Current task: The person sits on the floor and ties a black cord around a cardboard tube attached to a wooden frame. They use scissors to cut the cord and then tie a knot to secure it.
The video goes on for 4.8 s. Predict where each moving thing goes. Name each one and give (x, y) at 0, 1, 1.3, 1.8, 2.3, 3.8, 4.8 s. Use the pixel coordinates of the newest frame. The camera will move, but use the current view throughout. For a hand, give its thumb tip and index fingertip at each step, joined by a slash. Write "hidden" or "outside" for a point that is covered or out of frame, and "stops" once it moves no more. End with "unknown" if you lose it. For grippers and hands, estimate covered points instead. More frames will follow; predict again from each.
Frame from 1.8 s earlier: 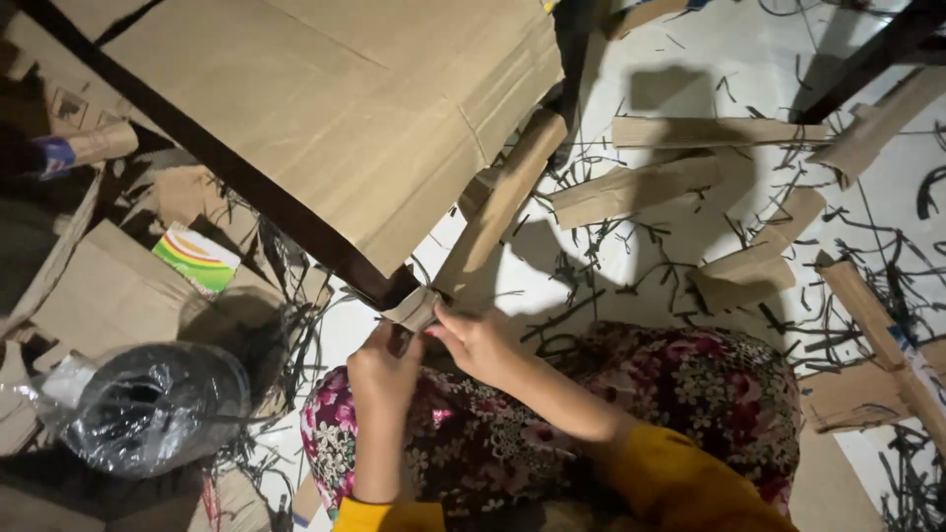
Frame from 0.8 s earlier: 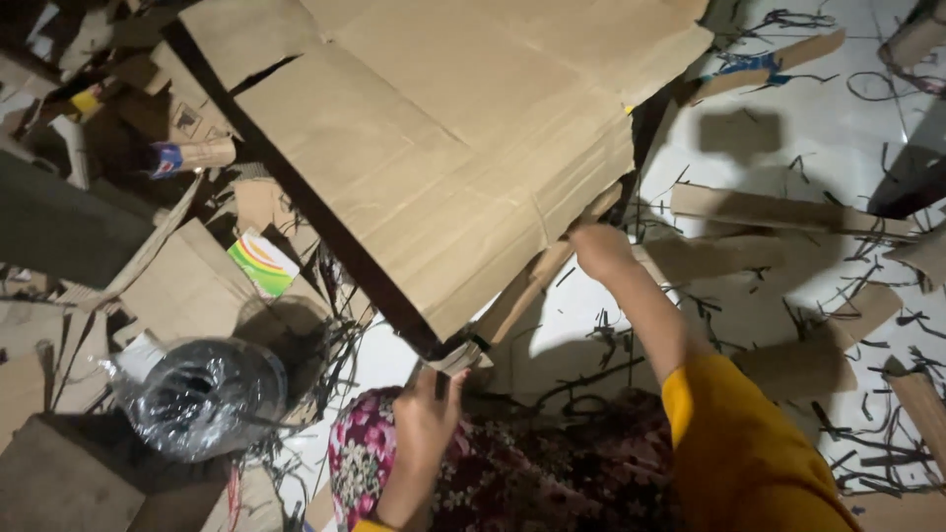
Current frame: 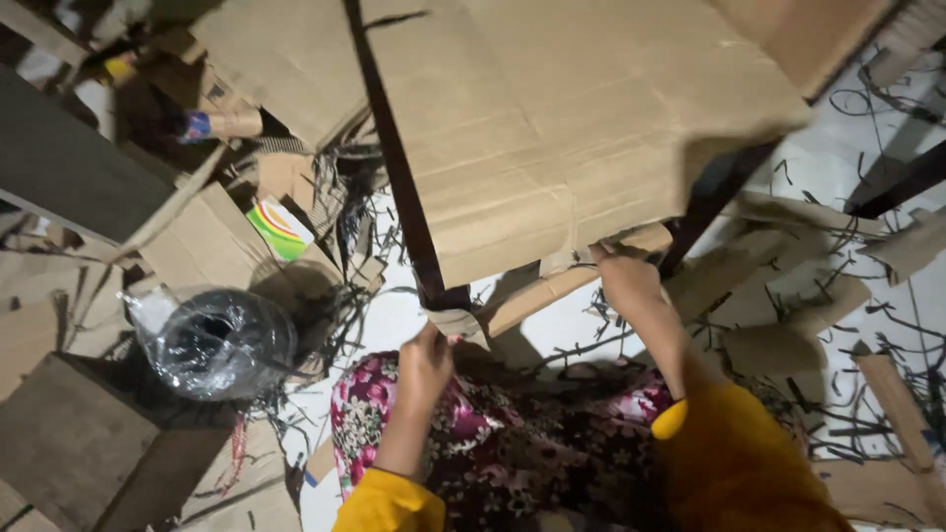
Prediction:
cardboard-wrapped dark wooden frame: (554, 140) (605, 166) stops
black cord piece: hidden (541, 333) (516, 338) (512, 339) (524, 311) (532, 308) (526, 292)
left hand: (449, 345)/(450, 337) (551, 318)/(552, 304) (534, 319)/(536, 316) (518, 317)/(518, 302) (528, 322)/(524, 313) (532, 316)/(536, 318) (531, 307)/(508, 283)
right hand: (613, 272)/(598, 251) (530, 399)/(534, 288) (510, 344)/(508, 276) (497, 278)/(501, 275) (516, 286)/(511, 268) (533, 297)/(528, 300) (525, 295)/(531, 296)

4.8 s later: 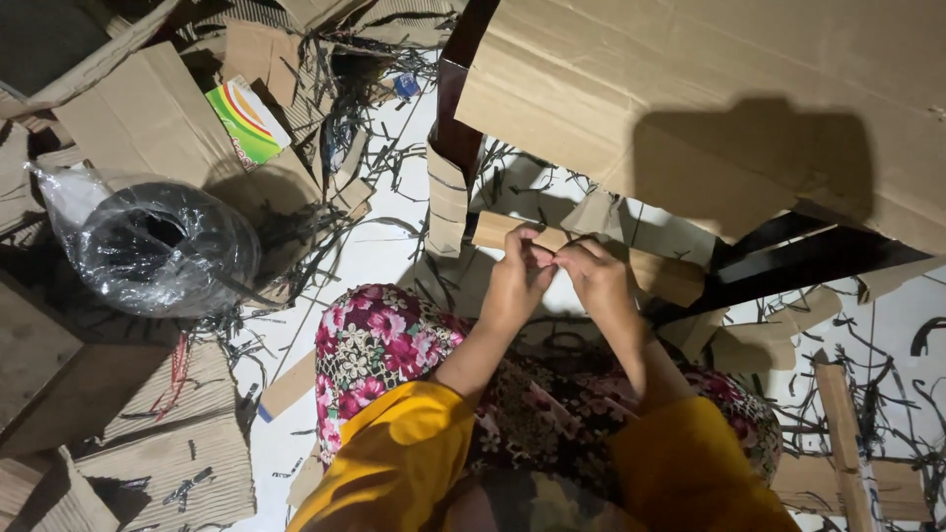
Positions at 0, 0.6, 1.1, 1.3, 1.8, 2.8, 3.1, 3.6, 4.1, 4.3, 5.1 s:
black cord piece: (553, 253) (559, 261) (554, 264) (558, 264) (548, 261) (569, 244) (570, 238) (556, 241) (546, 235) (547, 234) (556, 233)
left hand: (554, 270)/(534, 239) (553, 275)/(554, 257) (566, 280)/(557, 256) (557, 268)/(555, 262) (530, 275)/(530, 267) (566, 253)/(568, 237) (566, 245)/(564, 242) (549, 227)/(549, 225) (555, 249)/(538, 216) (551, 244)/(537, 210) (552, 251)/(553, 226)
right hand: (552, 256)/(557, 258) (558, 265)/(565, 277) (562, 258)/(563, 265) (563, 261)/(556, 266) (570, 258)/(558, 258) (579, 241)/(576, 234) (572, 239)/(567, 236) (558, 242)/(555, 242) (565, 234)/(557, 235) (564, 240)/(553, 241) (566, 232)/(560, 231)

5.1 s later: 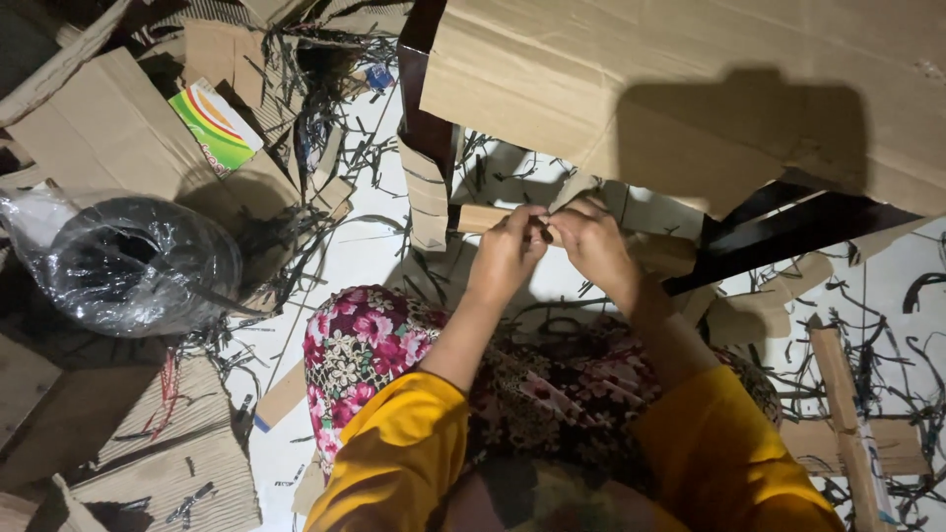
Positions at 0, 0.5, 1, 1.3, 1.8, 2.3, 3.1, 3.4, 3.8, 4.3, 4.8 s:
black cord piece: hidden hidden hidden hidden hidden hidden hidden hidden hidden (555, 299) (563, 248)
scissors with red handles: hidden hidden hidden hidden (596, 323) (572, 327) (589, 312) (583, 332) hidden hidden hidden
left hand: (540, 239)/(540, 213) (541, 261)/(531, 230) (545, 260)/(551, 250) (548, 243)/(544, 231) (547, 226)/(527, 232) (526, 223)/(517, 224) (514, 315)/(529, 305) (532, 390)/(537, 386) (532, 375)/(526, 379) (558, 297)/(550, 288) (555, 277)/(559, 268)
right hand: (554, 219)/(547, 218) (568, 222)/(568, 226) (566, 307)/(557, 305) (553, 316)/(559, 325) (600, 348)/(622, 346) (575, 352)/(578, 385) (599, 326)/(610, 304) (581, 329)/(590, 328) (566, 276)/(569, 295) (558, 333)/(565, 320) (560, 316)/(559, 302)

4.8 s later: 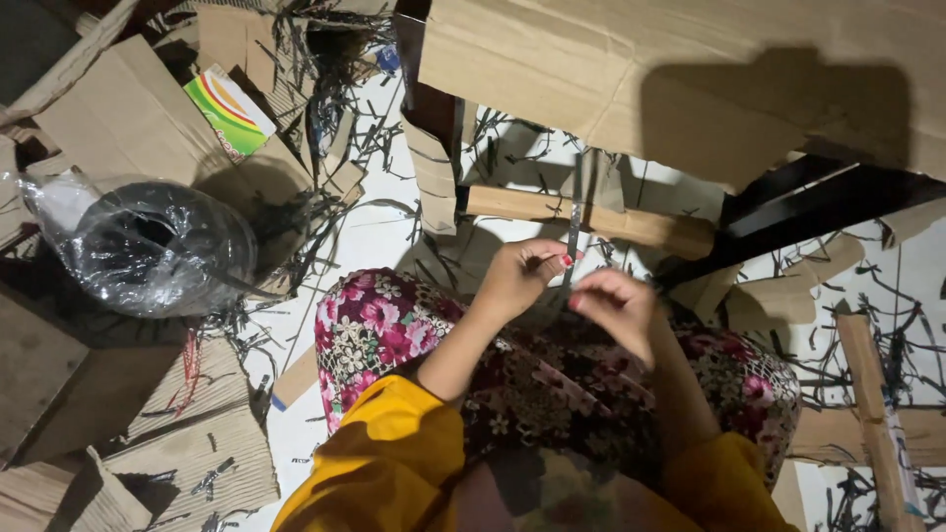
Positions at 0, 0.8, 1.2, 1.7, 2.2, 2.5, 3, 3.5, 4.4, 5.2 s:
black cord piece: (575, 229) (581, 223) (597, 222) (584, 258) (612, 242) (571, 237) (508, 207) (502, 227) (506, 216) (492, 217)
left hand: (566, 259)/(570, 249) (577, 259)/(577, 249) (577, 267)/(580, 256) (529, 230)/(536, 222) (518, 344)/(511, 351) (557, 334)/(506, 296) (508, 238)/(505, 235) (507, 250)/(504, 249) (499, 245)/(462, 233) (486, 227)/(492, 226)
right hand: (571, 299)/(570, 285) (580, 268)/(585, 259) (591, 262)/(593, 253) (605, 253)/(605, 247) (638, 211)/(638, 203) (568, 218)/(567, 210) (519, 178)/(519, 171) (495, 209)/(489, 194) (500, 186)/(495, 190) (494, 198)/(493, 186)

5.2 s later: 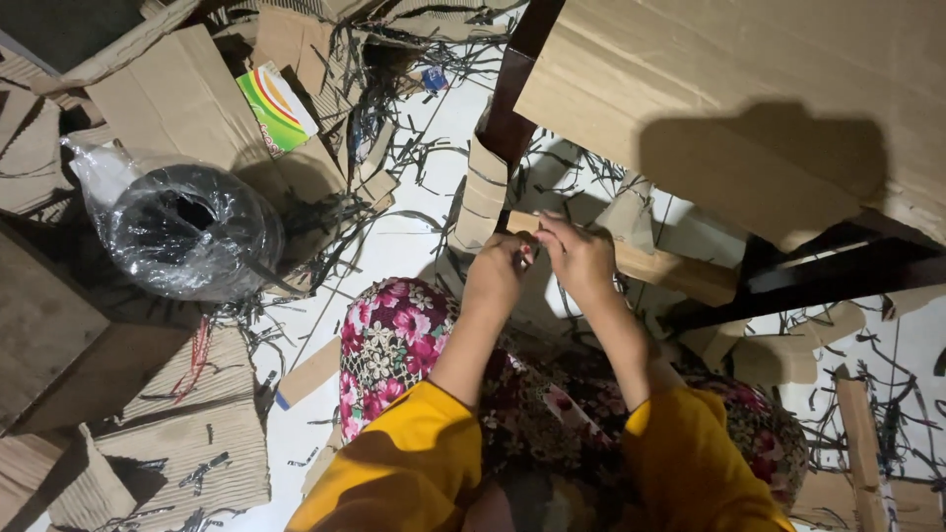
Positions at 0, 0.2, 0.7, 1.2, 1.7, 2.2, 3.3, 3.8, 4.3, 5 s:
black cord piece: (531, 248) (528, 246) (530, 235) (530, 240) (528, 230) (532, 231) (539, 239) (529, 235) (539, 228) (536, 227)
left hand: (523, 257)/(529, 256) (518, 255)/(528, 246) (532, 234)/(536, 233) (532, 240)/(525, 233) (532, 249)/(517, 210) (534, 243)/(525, 212) (522, 251)/(531, 251) (520, 278)/(528, 277) (548, 235)/(545, 231) (530, 237)/(528, 240)
right hand: (535, 230)/(536, 219) (548, 251)/(533, 224) (543, 236)/(539, 238) (534, 241)/(534, 240) (537, 231)/(533, 235) (546, 239)/(544, 246) (547, 235)/(542, 230) (535, 215)/(531, 212) (537, 212)/(529, 211) (546, 215)/(549, 212)

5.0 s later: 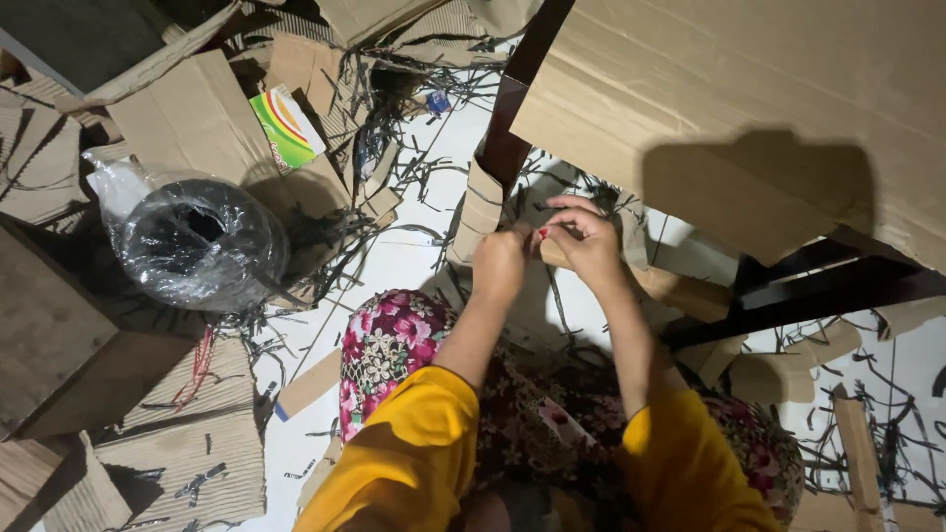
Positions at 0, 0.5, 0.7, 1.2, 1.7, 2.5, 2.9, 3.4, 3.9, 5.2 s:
left hand: (527, 250)/(526, 253) (532, 237)/(527, 248) (530, 237)/(527, 248) (534, 251)/(523, 222) (527, 249)/(518, 224) (521, 261)/(520, 256) (533, 265)/(533, 261) (540, 278)/(535, 272) (518, 270)/(521, 270) (525, 333)/(525, 330)
right hand: (543, 228)/(546, 225) (563, 264)/(567, 246) (537, 236)/(534, 216) (539, 234)/(536, 225) (539, 239)/(534, 235) (539, 228)/(534, 223) (539, 255)/(536, 255) (575, 349)/(580, 345) (590, 367)/(592, 361) (537, 347)/(541, 365)

